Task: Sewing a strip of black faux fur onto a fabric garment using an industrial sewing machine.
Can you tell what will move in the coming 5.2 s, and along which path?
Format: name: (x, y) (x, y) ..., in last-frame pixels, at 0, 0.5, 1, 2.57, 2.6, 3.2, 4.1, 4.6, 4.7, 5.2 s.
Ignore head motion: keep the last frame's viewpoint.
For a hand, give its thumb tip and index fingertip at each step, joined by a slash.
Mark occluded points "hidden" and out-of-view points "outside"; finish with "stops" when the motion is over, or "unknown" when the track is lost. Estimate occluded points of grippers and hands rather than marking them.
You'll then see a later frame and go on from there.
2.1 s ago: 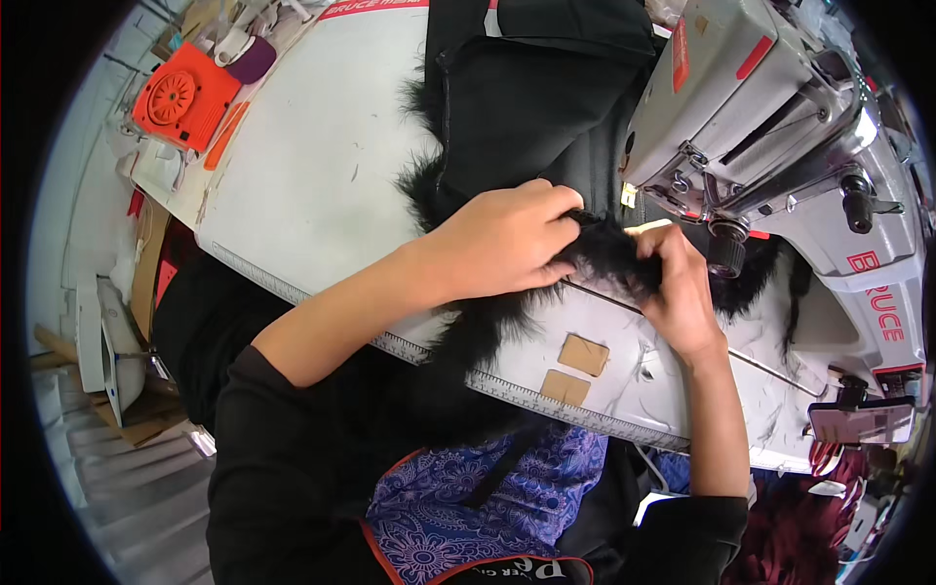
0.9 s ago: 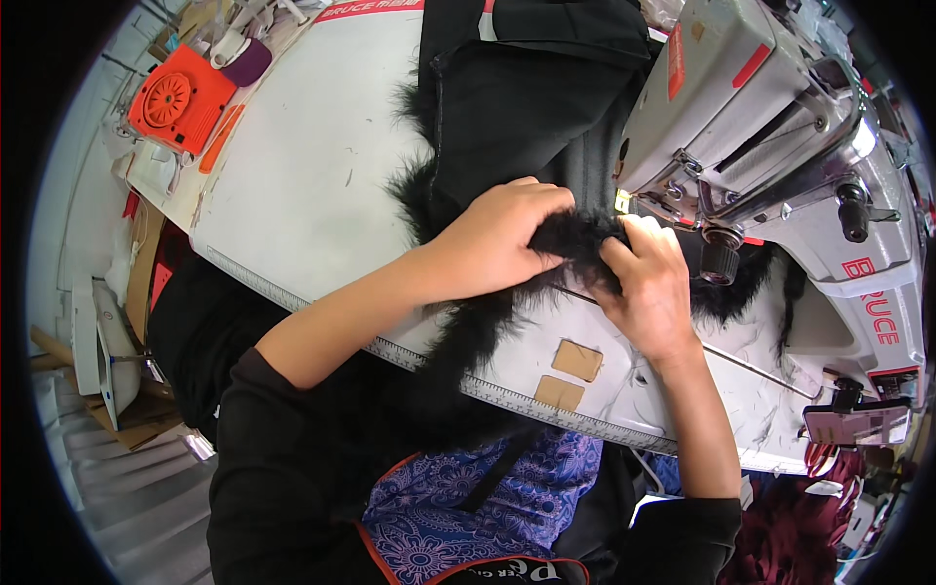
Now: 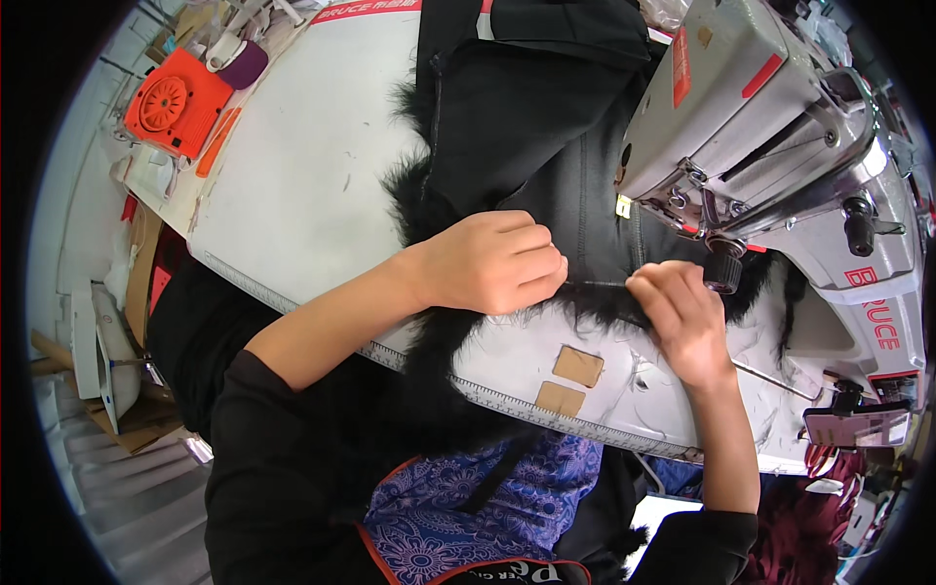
black fabric garment: (538, 135) (540, 131) (560, 100) (560, 105) (559, 105) (563, 107) (562, 103) (559, 125) (570, 130) (563, 126)
black faux fur strip: (578, 304) (579, 299) (585, 265) (580, 259) (580, 259) (578, 260) (587, 257) (603, 291) (593, 295) (580, 287)
left hand: (547, 263)/(548, 261) (548, 263)/(551, 258) (586, 223)/(588, 226) (581, 232)/(581, 224) (581, 232)/(581, 224) (590, 237)/(590, 228) (578, 234)/(603, 223) (592, 278)/(595, 265) (552, 273)/(560, 261) (549, 286)/(575, 233)
right hand: (645, 311)/(640, 276) (650, 307)/(623, 268) (682, 283)/(646, 242) (642, 254)/(632, 229) (642, 254)/(630, 228) (653, 275)/(633, 233) (685, 282)/(663, 238) (687, 297)/(663, 259) (692, 302)/(675, 263) (640, 285)/(626, 244)

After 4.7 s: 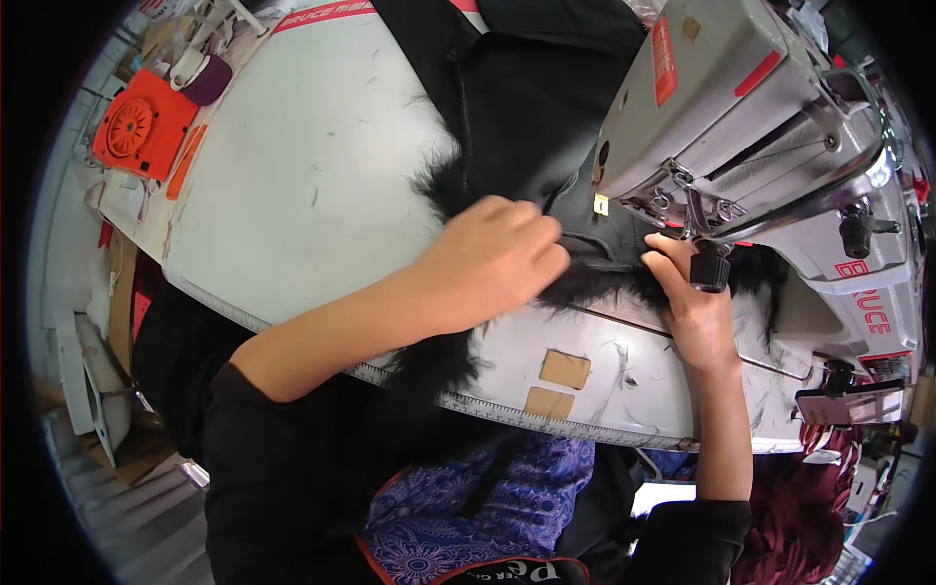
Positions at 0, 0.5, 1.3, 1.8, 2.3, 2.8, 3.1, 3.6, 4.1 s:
black fabric garment: (535, 124) (528, 121) (531, 74) (549, 93) (536, 118) stops
black faux fur strip: (570, 292) (556, 286) (524, 262) (541, 295) (590, 298) (580, 302) (579, 300) (565, 310) (573, 308)
left hand: (526, 274)/(533, 261) (524, 287)/(547, 232) (536, 180)/(559, 126) (550, 226)/(576, 162) (553, 287)/(565, 272) (531, 298)/(557, 268) (531, 300)/(555, 268) (515, 314)/(536, 282) (539, 285)/(568, 255)
right hand: (672, 291)/(652, 253) (617, 278)/(601, 238) (624, 235)/(629, 231) (646, 254)/(670, 228) (627, 285)/(622, 247) (628, 284)/(608, 251) (627, 278)/(599, 246) (625, 284)/(593, 249) (627, 285)/(593, 251)

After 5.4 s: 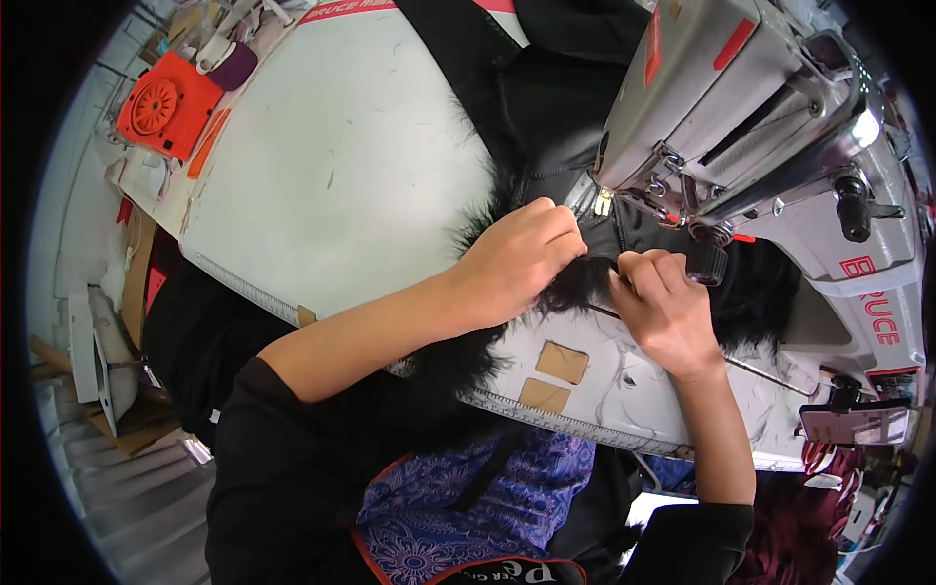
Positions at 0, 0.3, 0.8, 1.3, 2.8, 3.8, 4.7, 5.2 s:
black fabric garment: (553, 117) (552, 114) (554, 111) (558, 115) (564, 98) stops
black faux fur strip: (570, 288) (578, 289) (577, 285) (580, 297) (571, 265) (565, 259) (555, 252) (552, 251)
left hand: (545, 268)/(582, 249) (560, 271)/(584, 249) (553, 271)/(579, 246) (549, 276)/(571, 251) (563, 228)/(582, 207) (568, 228)/(587, 211) (560, 225)/(596, 221) (558, 223)/(595, 222)
right hand: (620, 292)/(623, 286) (614, 295)/(621, 301) (614, 275)/(621, 276) (637, 285)/(620, 247) (649, 264)/(626, 232) (653, 252)/(622, 215) (661, 260)/(628, 218) (662, 259)/(629, 217)

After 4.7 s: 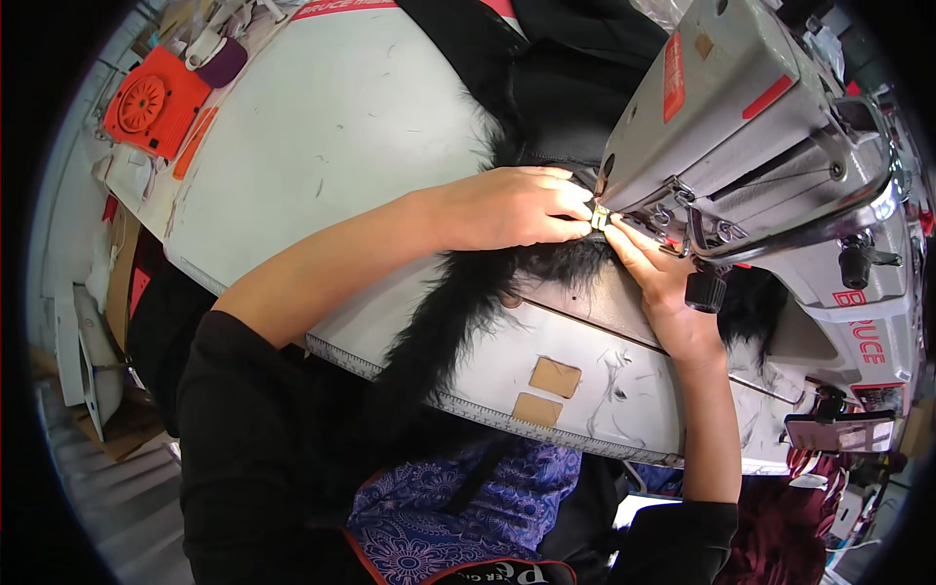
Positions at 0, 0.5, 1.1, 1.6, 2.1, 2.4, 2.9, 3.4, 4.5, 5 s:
black fabric garment: (565, 105) (564, 103) (561, 103) (562, 100) (559, 108) (555, 117) (551, 118) (552, 127) (543, 137) (544, 136)
black faux fur strip: (544, 263) (542, 262) (540, 261) (542, 260) (552, 278) (587, 293) (602, 296) (565, 307) stops
left hand: (550, 237)/(587, 234) (549, 235)/(585, 234) (547, 234)/(582, 236) (551, 234)/(581, 230) (558, 253)/(590, 247) (564, 275)/(598, 261) (572, 280)/(591, 255) (510, 304)/(523, 277) (520, 292)/(538, 280) (517, 298)/(517, 294)
right hand: (650, 271)/(618, 230) (650, 270)/(619, 229) (653, 277)/(617, 225) (652, 278)/(617, 224) (660, 279)/(628, 240) (676, 274)/(640, 245) (661, 279)/(641, 249) (614, 312)/(611, 279) (599, 314)/(603, 281) (610, 310)/(600, 278)

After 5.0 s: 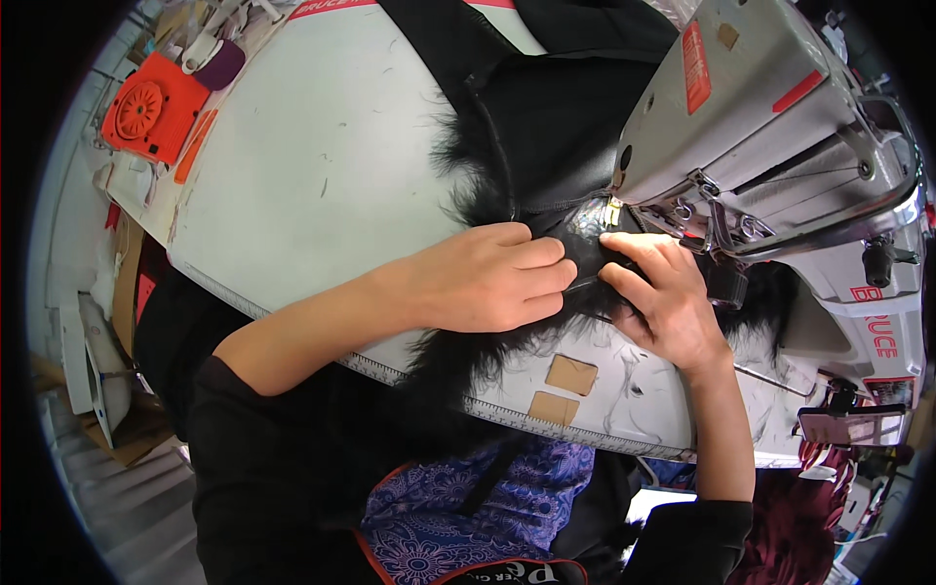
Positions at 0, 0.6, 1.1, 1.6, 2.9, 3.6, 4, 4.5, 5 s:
black fabric garment: (556, 129) (557, 131) (555, 131) (555, 131) (573, 106) stops
black faux fur strip: (578, 310) (575, 310) (564, 302) (562, 303) (569, 275) stops
left hand: (532, 295)/(532, 290) (522, 298)/(531, 290) (513, 293)/(546, 266) (520, 292)/(542, 272) (563, 248)/(585, 236) (575, 244)/(592, 231) (577, 245)/(595, 231) (577, 246)/(595, 231) (570, 250)/(596, 234)
right hand: (625, 305)/(615, 273) (625, 305)/(613, 268) (625, 299)/(601, 261) (627, 301)/(598, 261) (663, 260)/(645, 235) (680, 276)/(657, 249) (660, 289)/(639, 249) (655, 271)/(637, 228) (657, 272)/(642, 231)

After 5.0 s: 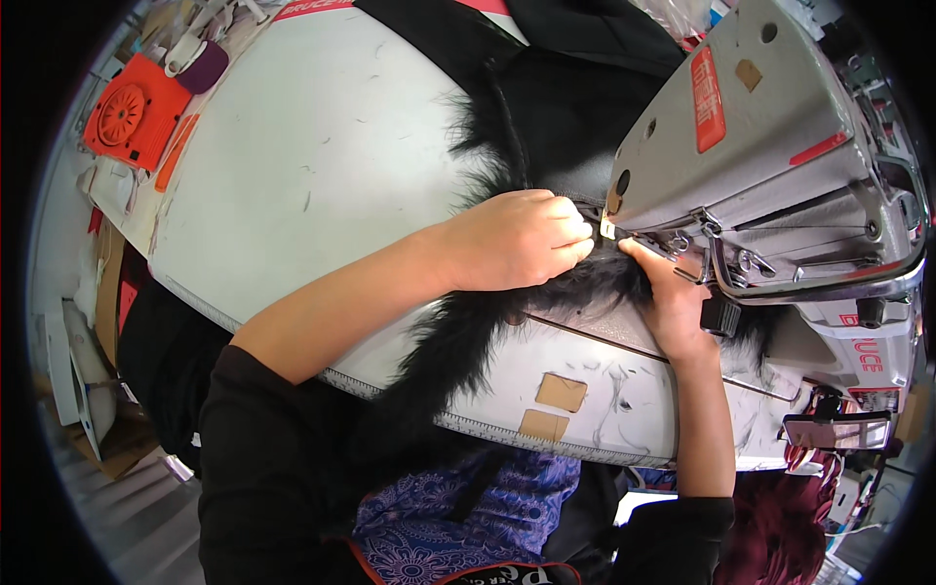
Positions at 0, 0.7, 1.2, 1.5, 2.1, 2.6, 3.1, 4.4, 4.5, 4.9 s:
black faux fur strip: (559, 291) (555, 280) (554, 276) (553, 278) (552, 278) (555, 288) (572, 306) (575, 298) (559, 305) (556, 297)
left hand: (555, 263)/(582, 248) (563, 246)/(578, 235) (559, 245)/(573, 239) (560, 246)/(581, 234) (554, 252)/(581, 243) (558, 258)/(586, 242) (556, 266)/(548, 266) (538, 252)/(545, 253) (531, 259)/(539, 262) (533, 248)/(544, 246)
right hand: (642, 282)/(628, 242) (646, 279)/(620, 248) (645, 273)/(634, 224) (643, 273)/(633, 229) (645, 283)/(616, 236) (652, 291)/(620, 239) (645, 303)/(631, 271) (622, 290)/(610, 254) (623, 296)/(604, 264) (614, 300)/(595, 266)

